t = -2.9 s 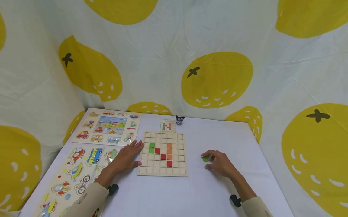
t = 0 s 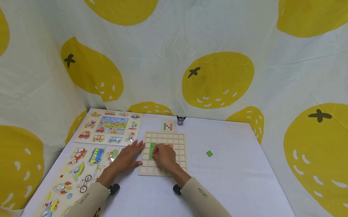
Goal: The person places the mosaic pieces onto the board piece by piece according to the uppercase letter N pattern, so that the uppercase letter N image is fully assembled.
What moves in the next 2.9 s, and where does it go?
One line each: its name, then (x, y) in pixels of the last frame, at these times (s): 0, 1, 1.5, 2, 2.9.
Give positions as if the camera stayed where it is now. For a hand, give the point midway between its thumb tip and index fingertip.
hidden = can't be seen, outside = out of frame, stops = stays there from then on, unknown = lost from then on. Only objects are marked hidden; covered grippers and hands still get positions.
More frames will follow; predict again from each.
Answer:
green square mosaic tile: (209, 153) (209, 153) (209, 154) (206, 155) (167, 161)
right hand: (156, 157) (199, 151) (213, 153) (209, 155) (173, 160)

